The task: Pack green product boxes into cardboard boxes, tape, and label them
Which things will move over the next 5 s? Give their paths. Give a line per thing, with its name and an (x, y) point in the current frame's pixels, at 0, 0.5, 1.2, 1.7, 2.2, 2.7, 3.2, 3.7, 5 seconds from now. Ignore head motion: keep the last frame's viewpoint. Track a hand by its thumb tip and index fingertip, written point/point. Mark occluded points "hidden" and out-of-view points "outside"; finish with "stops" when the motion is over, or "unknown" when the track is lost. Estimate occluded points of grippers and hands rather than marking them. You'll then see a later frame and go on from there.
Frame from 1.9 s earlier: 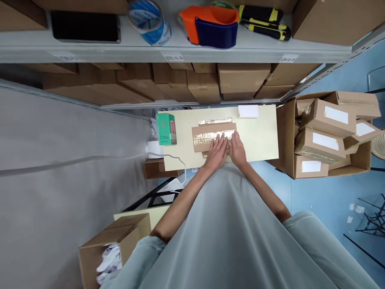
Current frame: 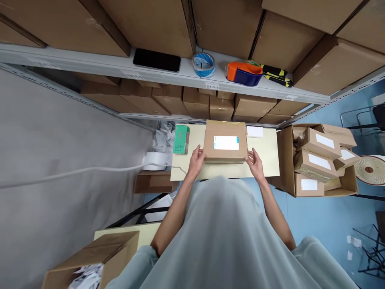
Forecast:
small brown cardboard shipping box: (226, 143) (227, 155) (228, 153) (228, 155) (217, 170) (163, 246) (139, 280) outside outside
left hand: (204, 154)/(202, 144) (204, 163)/(207, 156) (202, 157)/(195, 144) (212, 160)/(205, 151) (198, 184)/(191, 174) (160, 268)/(149, 264) outside outside outside
right hand: (245, 157)/(248, 149) (247, 162)/(247, 162) (250, 155)/(251, 148) (244, 160)/(243, 156) (237, 167)/(235, 161) (182, 221)/(178, 213) (151, 245)/(147, 241) (139, 254)/(139, 246) outside

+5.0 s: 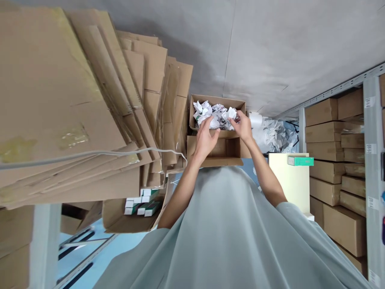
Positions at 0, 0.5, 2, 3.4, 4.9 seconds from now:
crumpled white paper piece: (231, 115) (232, 140) (219, 151) stops
crumpled white paper piece: hidden hidden (211, 122) (221, 146) (206, 144)
left hand: (219, 130)/(216, 116) (230, 144)/(232, 141) (202, 132)/(203, 124) (222, 147)/(221, 143) (200, 125)/(199, 116)
right hand: (228, 117)/(231, 117) (237, 140)/(242, 131) (215, 125)/(214, 120) (222, 151)/(221, 142) (205, 116)/(205, 109)

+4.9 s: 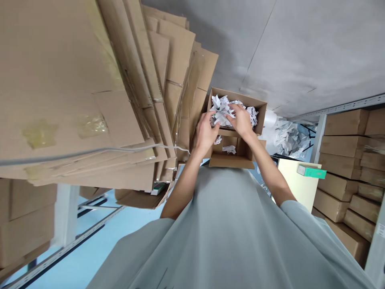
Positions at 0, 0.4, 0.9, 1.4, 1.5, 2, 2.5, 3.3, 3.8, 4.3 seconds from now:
small brown cardboard shipping box: (232, 149) (232, 149) (232, 149) (232, 149) (232, 149) (232, 149) (232, 149) (231, 150) (230, 152) (260, 185)
crumpled white paper piece: (229, 149) (229, 149) (229, 149) (229, 149) (229, 149) (229, 149) (229, 149) (229, 149) (229, 153) (257, 181)
crumpled white paper piece: (218, 140) (218, 140) (218, 140) (218, 140) (218, 140) (218, 140) (218, 140) (218, 140) (220, 142) (258, 167)
crumpled white paper piece: hidden (218, 104) (240, 127) (244, 135) (245, 137) (241, 153) (237, 154) (240, 145) (245, 154) (278, 197)
left hand: (218, 123)/(217, 113) (217, 122)/(213, 112) (241, 135)/(236, 118) (246, 139)/(242, 129) (246, 141)/(242, 131) (244, 161)/(244, 145) (241, 151)/(239, 147) (224, 149)/(221, 137) (219, 155)/(218, 142) (255, 175)/(260, 164)
right hand: (224, 113)/(224, 106) (218, 104)/(217, 100) (243, 129)/(242, 126) (246, 144)/(244, 132) (246, 145)/(243, 134) (244, 156)/(240, 149) (239, 157)/(239, 149) (250, 152)/(251, 145) (252, 162)/(251, 160) (275, 209)/(275, 206)

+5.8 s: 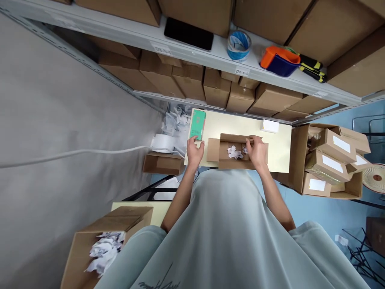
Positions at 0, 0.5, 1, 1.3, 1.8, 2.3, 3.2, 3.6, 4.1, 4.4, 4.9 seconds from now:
small brown cardboard shipping box: (236, 152) (238, 152) (238, 152) (238, 152) (238, 152) (238, 152) (240, 152) (239, 151) (235, 155) (215, 170) (164, 250)
green product box: (197, 125) (196, 123) (196, 121) (211, 124) (242, 152) (239, 151) (236, 156) (237, 155) (235, 159) (214, 176) (163, 268)
crumpled white paper piece: (232, 150) (232, 150) (232, 150) (232, 150) (232, 150) (232, 150) (232, 150) (233, 146) (229, 149) (212, 159) (171, 220)
crumpled white paper piece: (245, 150) (245, 150) (245, 150) (245, 150) (245, 150) (245, 150) (245, 150) (248, 148) (245, 149) (226, 154) (173, 213)
left hand: (202, 142)/(198, 137) (202, 137)/(189, 128) (195, 133)/(189, 124) (205, 144)/(197, 125) (228, 160)/(235, 144) (226, 157)/(234, 147) (217, 153)/(216, 145) (219, 155)/(214, 144) (215, 165)/(214, 159) (198, 188)/(196, 180) (165, 273)/(163, 265)
right hand: (247, 139)/(246, 138) (202, 121)/(202, 118) (214, 120)/(213, 116) (227, 119)/(230, 111) (252, 151)/(254, 148) (248, 154)/(247, 151) (264, 151)/(263, 157) (259, 155)/(261, 155) (254, 158)/(253, 155) (237, 164)/(235, 161) (184, 220)/(181, 215)

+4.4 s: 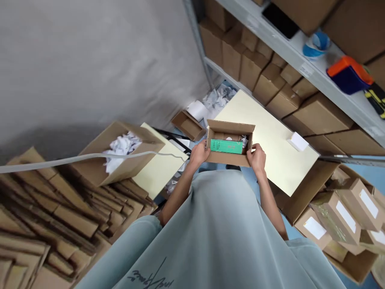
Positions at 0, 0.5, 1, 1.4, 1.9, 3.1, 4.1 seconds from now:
small brown cardboard shipping box: (229, 143) (153, 177) (136, 185) (132, 184) (112, 187) stops
green product box: (226, 146) (144, 187) (123, 199) (113, 196) (57, 206) stops
crumpled white paper piece: (229, 139) (169, 165) (157, 170) (155, 168) hidden hidden hidden
crumpled white paper piece: (244, 140) (175, 158) (157, 162) (156, 160) hidden hidden hidden
crumpled white paper piece: hidden hidden hidden hidden (100, 145) (120, 180) (118, 185)
left hand: (207, 149)/(208, 143) (141, 197)/(143, 190) (132, 209)/(134, 198) (134, 201)/(126, 193) (90, 182)/(81, 173) (122, 186)/(122, 179) (84, 183)/(79, 176)
right hand: (250, 150)/(250, 148) (181, 166)/(181, 162) (162, 166)/(163, 161) (159, 165)/(160, 161) (108, 146)/(108, 139) (125, 178)/(126, 174) (102, 167)/(101, 162)

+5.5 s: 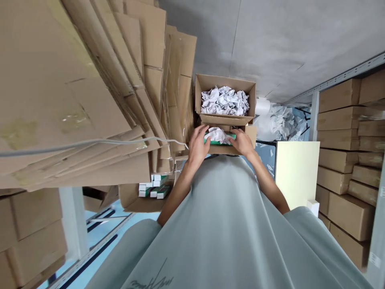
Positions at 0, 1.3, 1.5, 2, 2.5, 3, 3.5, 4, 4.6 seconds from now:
small brown cardboard shipping box: (221, 140) (263, 162) (281, 173) (296, 192) (299, 189) (310, 195) (305, 193) (310, 195) (306, 193)
green product box: (219, 140) (262, 163) (282, 175) (299, 194) (302, 191) (316, 198) (316, 198) hidden hidden
crumpled white paper piece: (223, 138) (263, 164) (280, 175) (294, 193) (297, 191) (303, 194) (303, 194) hidden hidden
crumpled white paper piece: (214, 133) (268, 156) (286, 169) (301, 191) (304, 189) (313, 193) (313, 193) (313, 193) hidden
left hand: (209, 137)/(210, 126) (245, 152)/(242, 139) (266, 162)/(267, 149) (289, 178)/(290, 168) (295, 174)/(297, 164) (301, 191)/(307, 181) (296, 184)/(305, 180) (303, 182)/(321, 179) (306, 180)/(304, 177)
right hand: (230, 138)/(229, 133) (276, 179)/(274, 179) (288, 192)/(285, 191) (297, 211)/(294, 208) (303, 209)/(295, 207) (305, 209)/(305, 209) (298, 210)/(300, 209) (308, 206)/(319, 207) (306, 205)/(303, 203)

